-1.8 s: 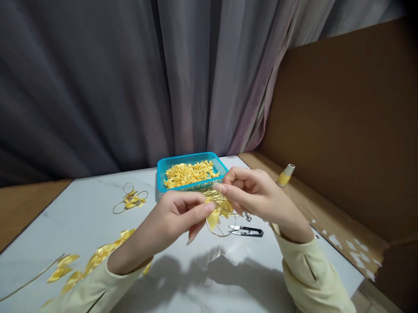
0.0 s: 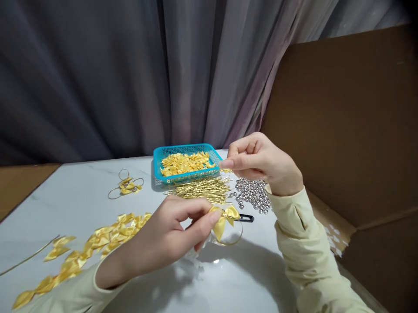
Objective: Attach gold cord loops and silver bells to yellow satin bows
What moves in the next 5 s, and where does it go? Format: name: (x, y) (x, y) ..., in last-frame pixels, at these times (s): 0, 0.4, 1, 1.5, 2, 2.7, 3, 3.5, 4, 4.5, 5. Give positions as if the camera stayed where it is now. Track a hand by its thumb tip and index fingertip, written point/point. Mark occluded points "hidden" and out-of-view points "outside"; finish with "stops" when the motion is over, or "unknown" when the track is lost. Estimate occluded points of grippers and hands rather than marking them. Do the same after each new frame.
yellow satin bow with gold loop and silver bell: (223, 215) (227, 220) (233, 228) (237, 231) (238, 230) (225, 224) (221, 218) (222, 218) (228, 222) (230, 225) (229, 228)
sewing needle with thread: (220, 165) (220, 152) (211, 155) (227, 158) (239, 159) (248, 170) (259, 207) (245, 265) (226, 234) stops
left hand: (216, 214)/(203, 247) (218, 218)/(207, 250) (224, 232)/(219, 254) (228, 234)/(225, 253) (228, 235)/(228, 253) (220, 226)/(212, 249) (217, 223)/(214, 245) (217, 223)/(211, 250) (224, 229)/(216, 262) (223, 234)/(217, 264) (231, 236)/(225, 275)
right hand: (221, 168)/(243, 173) (221, 150)/(242, 165) (211, 156)/(234, 166) (224, 157)/(244, 171) (237, 158)/(254, 172) (250, 170)/(247, 185) (258, 207)/(265, 230) (246, 274)/(240, 265) (230, 239)/(229, 242) (231, 234)/(238, 236) (229, 236)/(235, 239)

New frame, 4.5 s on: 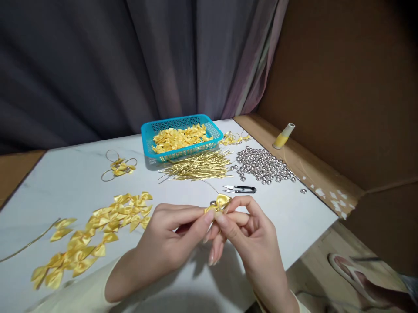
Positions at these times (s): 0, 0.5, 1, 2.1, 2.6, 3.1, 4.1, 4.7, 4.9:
left hand: (211, 215)/(205, 247) (220, 217)/(214, 258) (214, 214)/(215, 253) (210, 214)/(210, 241) (217, 219)/(212, 243) (210, 212)/(205, 239) (216, 209)/(207, 242) (219, 214)/(215, 245) (218, 214)/(214, 244)
right hand: (219, 216)/(230, 215) (217, 218)/(227, 218) (222, 215)/(229, 215) (221, 217)/(214, 220) (221, 219)/(213, 224) (222, 219)/(217, 225) (218, 217)/(213, 226) (224, 219)/(221, 223) (222, 220)/(221, 225)

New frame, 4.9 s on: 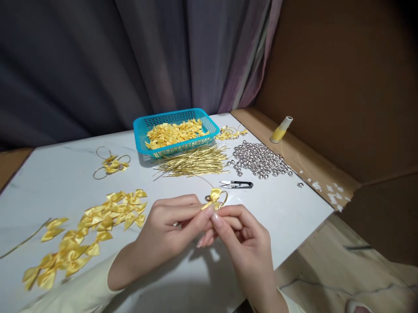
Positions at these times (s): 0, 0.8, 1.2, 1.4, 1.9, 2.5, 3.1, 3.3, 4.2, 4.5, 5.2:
yellow satin bow with gold loop and silver bell: (214, 198) (210, 195) (209, 195) (209, 196) (211, 201) (212, 206) (212, 213) (213, 214) (218, 228) stops
sewing needle with thread: (214, 211) (214, 236) (224, 243) (245, 221) (230, 219) (220, 218) (216, 219) (220, 216) (245, 196) (261, 179) (265, 172)
left hand: (210, 212)/(206, 244) (205, 202)/(186, 231) (202, 202)/(185, 230) (202, 202)/(187, 230) (204, 205)/(193, 234) (205, 213)/(203, 238) (206, 219)/(204, 244) (207, 222)/(208, 240) (208, 237)/(201, 265) (208, 235)/(197, 267) (208, 229)/(190, 258)
right hand: (214, 218)/(213, 223) (213, 251)/(217, 251) (223, 252)/(227, 256) (244, 232)/(245, 237) (236, 221)/(233, 227) (225, 222)/(223, 224) (222, 224)/(211, 205) (219, 224)/(209, 211) (248, 201)/(247, 202) (266, 183)/(263, 188) (266, 172)/(266, 183)

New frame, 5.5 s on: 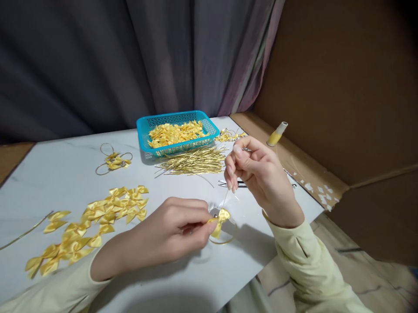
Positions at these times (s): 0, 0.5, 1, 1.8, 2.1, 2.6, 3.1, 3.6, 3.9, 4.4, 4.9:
yellow satin bow with gold loop and silver bell: (219, 219) (220, 223) (218, 223) (214, 232) (213, 235) (196, 174) (203, 173) (203, 170) (204, 170) (209, 171) (208, 173)
sewing needle with thread: (240, 150) (235, 151) (231, 214) (221, 235) (221, 234) hidden hidden hidden hidden hidden hidden
left hand: (212, 223)/(193, 247) (211, 225)/(198, 249) (210, 222)/(198, 243) (209, 233)/(200, 256) (210, 231)/(197, 252) (192, 167)/(182, 190) (198, 172)/(195, 185) (200, 178)/(204, 181) (201, 178)/(199, 186) (210, 186)/(202, 178) (206, 187)/(203, 179)
right hand: (232, 151)/(242, 158) (229, 152)/(238, 161) (239, 212)/(245, 197) (223, 234)/(218, 221) (223, 236)/(221, 244) (210, 177)/(213, 187) (221, 170)/(215, 181) (225, 165)/(217, 177) (227, 166)/(222, 178) (228, 168)/(218, 179) (225, 169)/(218, 182)

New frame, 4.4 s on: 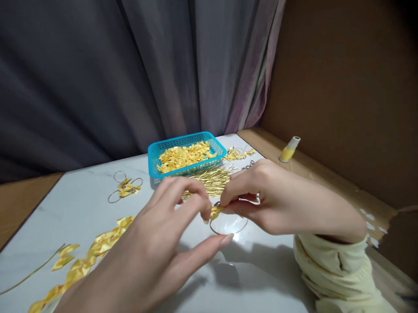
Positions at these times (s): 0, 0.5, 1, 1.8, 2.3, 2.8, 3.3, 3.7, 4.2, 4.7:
yellow satin bow with gold loop and silver bell: (216, 210) (216, 212) (216, 213) (219, 219) (217, 216) (211, 198) (210, 194) (202, 191) (198, 177) (184, 178)
sewing needle with thread: hidden hidden hidden hidden hidden (216, 192) (212, 185) (219, 147) (202, 179) (188, 184)
left hand: (218, 230)/(208, 221) (214, 228)/(211, 218) (211, 221)/(216, 219) (200, 223)/(215, 229) (211, 218)/(221, 215) (211, 194)/(209, 188) (208, 191)/(202, 186) (203, 187)/(194, 186) (194, 180)/(188, 182) (180, 178)/(175, 177)
right hand: (238, 206)/(227, 220) (235, 207)/(228, 224) (238, 210)/(231, 227) (238, 213)/(233, 231) (236, 210)/(228, 226) (222, 194)/(223, 202) (216, 190)/(219, 193) (220, 149)/(223, 150) (201, 184)/(205, 187) (186, 194)/(193, 204)

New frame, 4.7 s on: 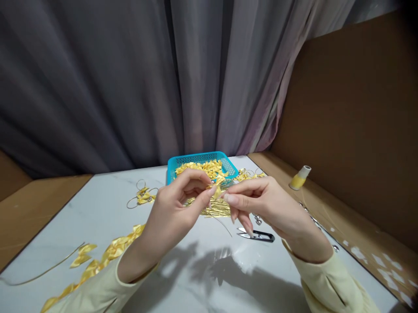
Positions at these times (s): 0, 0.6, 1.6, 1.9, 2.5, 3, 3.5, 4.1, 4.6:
sewing needle with thread: (224, 196) (224, 190) (214, 194) (215, 193) (217, 193) (215, 193) (222, 179) (224, 184) (222, 186)
left hand: (213, 191)/(210, 189) (209, 188)/(205, 187) (211, 192)/(206, 192) (211, 191)/(205, 190) (214, 191)/(207, 189) (215, 187)/(204, 186) (211, 184)/(199, 182) (210, 188)/(205, 188) (207, 203)/(215, 205)
right hand: (223, 203)/(226, 212) (237, 191)/(230, 206) (215, 197)/(216, 207) (217, 199)/(218, 210) (219, 198)/(222, 214) (215, 195)/(215, 207) (226, 185)/(225, 182) (224, 189)/(227, 195) (231, 185)/(228, 195)

